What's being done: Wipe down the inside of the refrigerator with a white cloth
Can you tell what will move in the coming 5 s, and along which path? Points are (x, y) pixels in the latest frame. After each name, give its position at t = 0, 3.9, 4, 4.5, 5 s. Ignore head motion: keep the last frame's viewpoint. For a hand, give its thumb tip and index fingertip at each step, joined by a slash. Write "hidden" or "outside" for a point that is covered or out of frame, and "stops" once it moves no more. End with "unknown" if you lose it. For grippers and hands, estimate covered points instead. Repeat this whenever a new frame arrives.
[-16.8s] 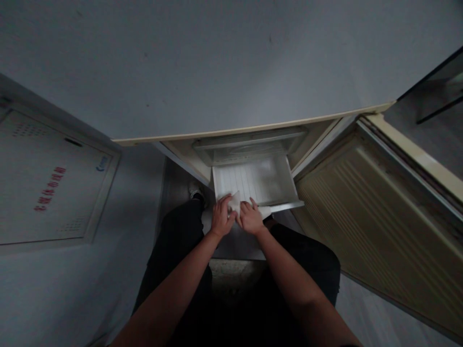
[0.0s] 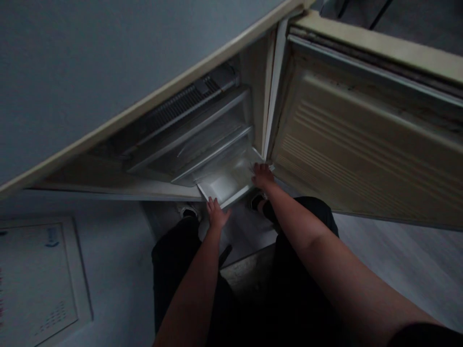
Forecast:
white cloth: (265, 171) (253, 168) (247, 167) (236, 166) (221, 176)
translucent plastic freezer drawer: (230, 180) (234, 167) (231, 165) stops
left hand: (229, 210)/(217, 199) (229, 186)/(233, 181) (224, 179)/(226, 175) (209, 194)/(214, 193) (206, 198)/(212, 198)
right hand: (252, 177)/(253, 165) (252, 162)/(246, 163) (248, 161)/(243, 161) (239, 161)/(230, 158) (225, 172)/(216, 173)

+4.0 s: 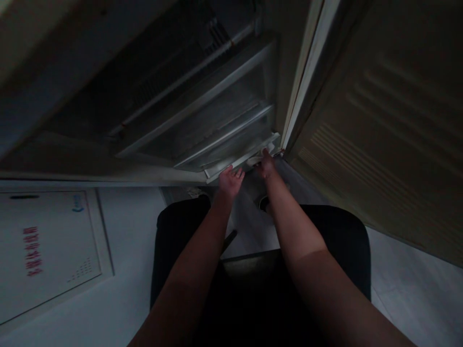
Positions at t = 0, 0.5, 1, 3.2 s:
white cloth: (262, 155) (249, 152) (230, 164) (319, 209)
left hand: (233, 168)/(236, 163) (214, 184)/(220, 183) (210, 188)/(217, 189) (299, 219)/(299, 219)
right hand: (264, 149)/(258, 148) (253, 147)/(244, 142) (235, 160)/(224, 160) (333, 205)/(325, 199)

